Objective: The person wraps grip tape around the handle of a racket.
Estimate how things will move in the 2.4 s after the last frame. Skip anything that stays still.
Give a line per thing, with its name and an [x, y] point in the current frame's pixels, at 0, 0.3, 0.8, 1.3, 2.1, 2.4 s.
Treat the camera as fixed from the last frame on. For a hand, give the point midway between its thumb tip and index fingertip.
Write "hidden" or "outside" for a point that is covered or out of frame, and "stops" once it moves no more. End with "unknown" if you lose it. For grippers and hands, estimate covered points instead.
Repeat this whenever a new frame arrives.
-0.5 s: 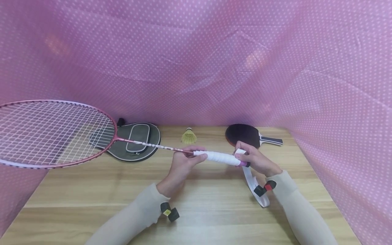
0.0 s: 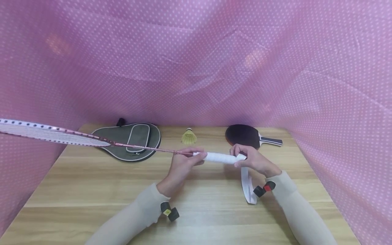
left hand: [202, 152] [204, 157] [202, 154] [203, 158] [208, 161] [207, 162]
right hand: [233, 162] [235, 165] [239, 162] [244, 159] stops

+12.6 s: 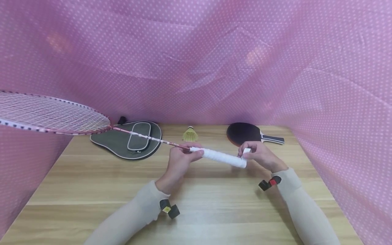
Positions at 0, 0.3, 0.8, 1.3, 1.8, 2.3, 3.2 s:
red and white badminton racket: [117, 129] [117, 136] [114, 128] [115, 129] [114, 141] [113, 136] [116, 136]

